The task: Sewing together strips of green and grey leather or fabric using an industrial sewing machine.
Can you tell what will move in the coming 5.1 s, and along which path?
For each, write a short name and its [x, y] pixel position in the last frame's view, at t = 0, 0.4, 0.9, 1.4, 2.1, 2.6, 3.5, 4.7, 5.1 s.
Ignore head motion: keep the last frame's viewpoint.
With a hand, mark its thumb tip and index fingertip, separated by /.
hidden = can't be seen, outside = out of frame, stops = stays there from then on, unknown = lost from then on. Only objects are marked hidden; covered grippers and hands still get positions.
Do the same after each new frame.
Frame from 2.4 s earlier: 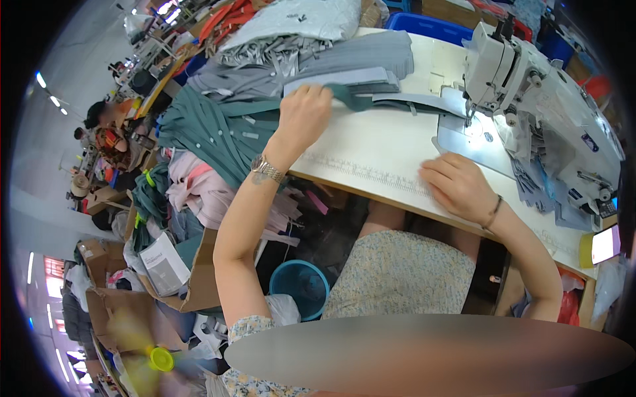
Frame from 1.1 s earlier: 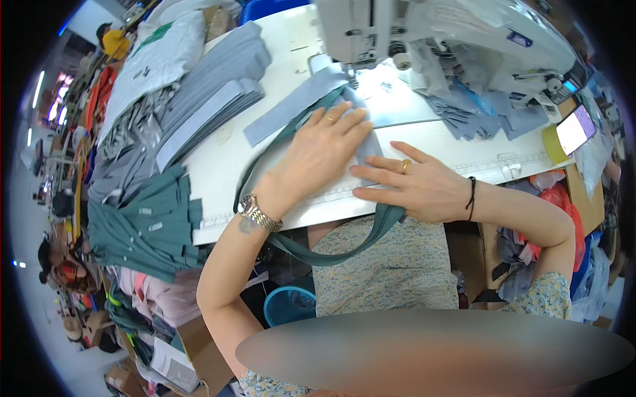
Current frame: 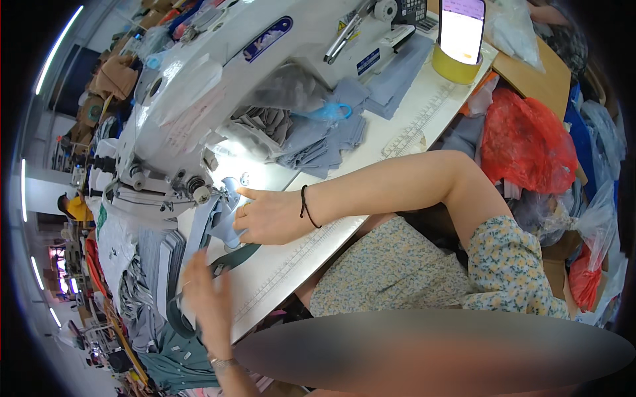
green zippered fabric strip: [179, 316] [179, 323] [188, 293] [193, 294] [193, 294] [194, 296] [204, 300] [207, 285] [206, 287]
left hand: [221, 274]/[204, 256] [225, 269]/[221, 272] [229, 228]/[227, 210] [243, 228]/[242, 211] [241, 227]/[241, 211] [242, 225]/[241, 208] [257, 221]/[248, 209] [143, 312]/[145, 315] [120, 313]/[124, 310]
right hand: [260, 236]/[250, 236] [270, 253]/[242, 238] [265, 238]/[253, 227] [271, 217]/[262, 210] [268, 218]/[258, 212] [265, 214]/[259, 208] [271, 191]/[260, 194] stops

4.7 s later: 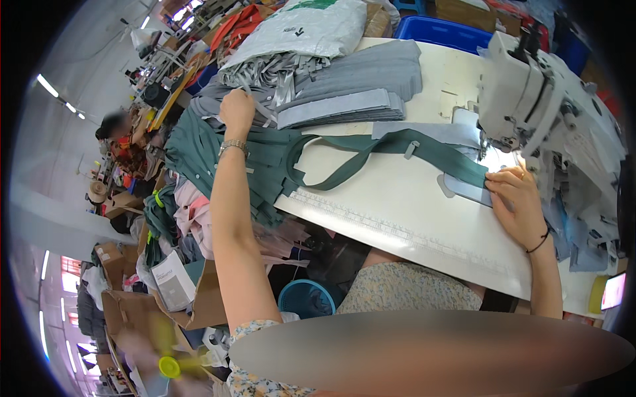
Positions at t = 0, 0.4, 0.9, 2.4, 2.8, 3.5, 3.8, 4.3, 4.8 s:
narrow grey ribbon: [253, 91] [250, 83] [253, 51] [477, 195] [475, 186] [475, 186] [476, 186] [474, 174] [476, 176]
left hand: [250, 92]/[247, 95] [238, 67]/[242, 70] [261, 47]/[260, 45] [458, 191]/[471, 190] [468, 187]/[472, 182] [464, 183]/[470, 181] [465, 182]/[471, 180] [453, 171]/[469, 165] [455, 176]/[469, 170]
right hand: [499, 196]/[493, 187] [496, 194]/[491, 185] [494, 194]/[490, 185] [481, 199]/[482, 187] stops

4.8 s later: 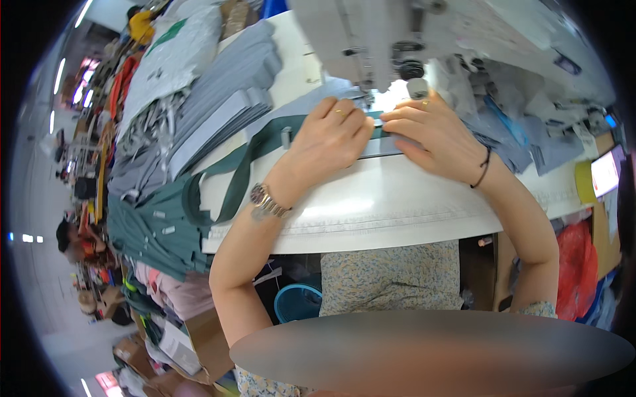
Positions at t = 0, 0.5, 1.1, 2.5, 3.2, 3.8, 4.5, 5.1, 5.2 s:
green zippered fabric strip: [240, 182] [275, 148] [276, 141] [232, 181] [231, 177] [236, 178] [240, 194] [226, 175] [239, 173]
wide grey fabric strip: [298, 106] [304, 105] [300, 94] [338, 90] [337, 88] [336, 81] [356, 182] [399, 215] [420, 203]
narrow grey ribbon: [378, 123] [327, 132] [330, 128] [377, 135] hidden hidden [305, 178] [345, 235] [368, 237]
left hand: [354, 135]/[366, 121] [268, 129]/[262, 128] [252, 126]/[254, 119] [362, 131]/[369, 125] [354, 128]/[366, 116] [345, 108]/[358, 95] [363, 208]/[371, 195] [358, 157]/[364, 157] [360, 148]/[362, 139]
right hand: [400, 142]/[389, 131] [403, 134]/[390, 123] [400, 133]/[387, 125] [404, 141]/[395, 132] [399, 137]/[389, 121] [399, 137]/[387, 120] [375, 147]/[348, 132] [406, 147]/[388, 177] [397, 164]/[393, 171]

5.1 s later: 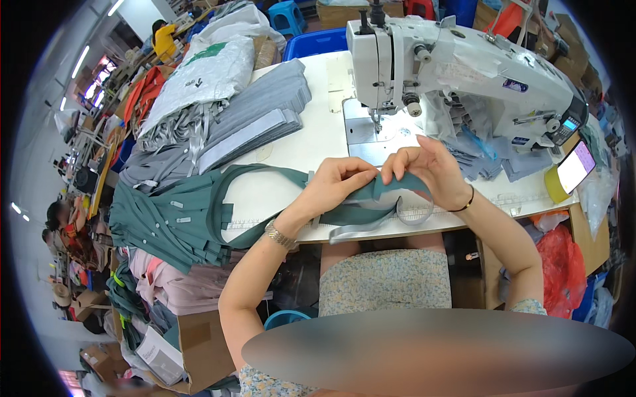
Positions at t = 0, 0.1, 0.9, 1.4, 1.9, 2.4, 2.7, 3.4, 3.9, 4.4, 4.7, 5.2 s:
green zippered fabric strip: [260, 171] [268, 175] [253, 163] [239, 175] [229, 188] [229, 190] [246, 174] [269, 173] [266, 175] [268, 175] [268, 203] [292, 222]
wide grey fabric strip: [402, 205] [416, 203] [389, 170] [383, 166] [375, 159] [363, 151] [362, 136] [364, 131] [360, 127] [347, 115] [342, 113] [337, 134]
narrow grey ribbon: [356, 231] [373, 239] [365, 221] [367, 218] [369, 213] [370, 203] [360, 156] [330, 141] [327, 131] [327, 126] [321, 129] [326, 149]
left hand: [367, 170]/[370, 174] [368, 167]/[369, 161] [364, 153]/[375, 146] [361, 147]/[373, 143] [360, 139]/[371, 127] [378, 156]/[375, 132] [351, 163]/[353, 150] [366, 157]/[374, 147] [366, 152]/[373, 141] [367, 148]/[368, 126] [363, 147]/[350, 129] [304, 159]/[305, 149]
right hand: [406, 153]/[394, 176] [398, 174]/[394, 181] [398, 157]/[397, 154] [397, 151]/[397, 147] [405, 138]/[395, 130] [390, 160]/[380, 143] [383, 157]/[381, 149] [393, 150]/[392, 146] [394, 146]/[389, 140] [398, 138]/[388, 124] [396, 141]/[390, 133] [343, 196]/[330, 187]

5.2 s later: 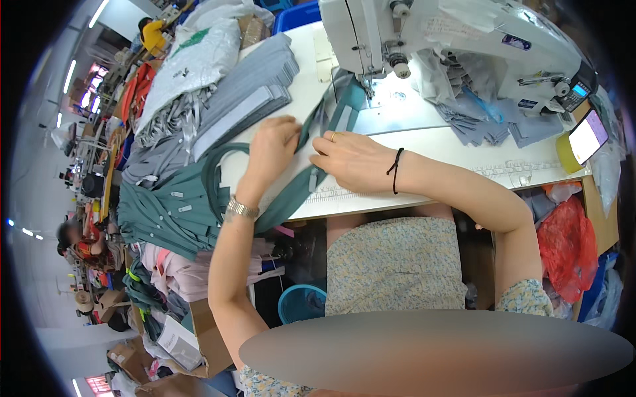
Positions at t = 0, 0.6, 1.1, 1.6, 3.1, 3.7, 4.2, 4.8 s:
green zippered fabric strip: [288, 198] [354, 250] [310, 215] [323, 226] [347, 237] [346, 239] [363, 212] [363, 210]
wide grey fabric strip: [326, 104] [373, 190] [371, 191] [369, 188] [365, 123] [366, 117] [369, 119] [357, 97]
narrow grey ribbon: [316, 121] hidden hidden [325, 119] hidden [395, 204] [389, 204] [390, 194]
small grey fabric patch: hidden hidden hidden hidden hidden hidden [458, 126] [394, 120]
left hand: [295, 134]/[295, 124] [297, 111]/[300, 103] [334, 120]/[340, 116] [360, 155]/[360, 136] [367, 124]/[365, 100] [362, 118]/[370, 106] [360, 114]/[368, 105] [390, 132]/[383, 116]
right hand: [337, 167]/[323, 159] [426, 297]/[425, 285] [395, 219]/[375, 200] [384, 185]/[370, 174] [384, 172]/[366, 157] [387, 161]/[369, 144] [459, 125]/[454, 114] [422, 122]/[416, 115]

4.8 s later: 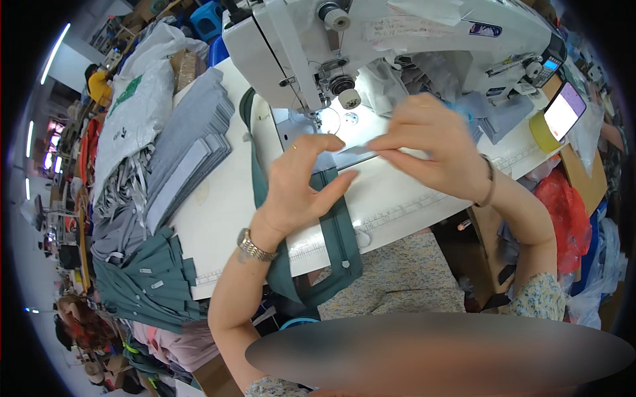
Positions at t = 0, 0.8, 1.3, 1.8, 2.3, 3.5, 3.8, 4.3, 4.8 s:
green zippered fabric strip: [338, 263] [339, 256] [343, 252] [348, 248] [350, 251] [388, 223] [339, 220] [291, 213] [281, 211]
wide grey fabric strip: [303, 134] [303, 138] [295, 126] [296, 122] [286, 114] [359, 203] [372, 205] [359, 214] [346, 198]
small grey fabric patch: [353, 156] [317, 162] [320, 159] [311, 131] hidden hidden [355, 185] [337, 185] [328, 164]
left hand: [349, 167]/[339, 151] [305, 151]/[313, 137] [311, 153]/[313, 138] [311, 149]/[312, 134] [307, 141]/[305, 120] [272, 215]/[288, 194] [321, 203]/[332, 169] [321, 175]/[323, 153] [315, 156]/[312, 137]
right hand: [385, 151]/[378, 145] [349, 185]/[337, 175] [350, 181]/[345, 176] [347, 179]/[332, 154] [347, 179]/[327, 149] [464, 249]/[451, 237] [430, 290]/[414, 288] [351, 183]/[351, 177] [356, 175]/[351, 165]

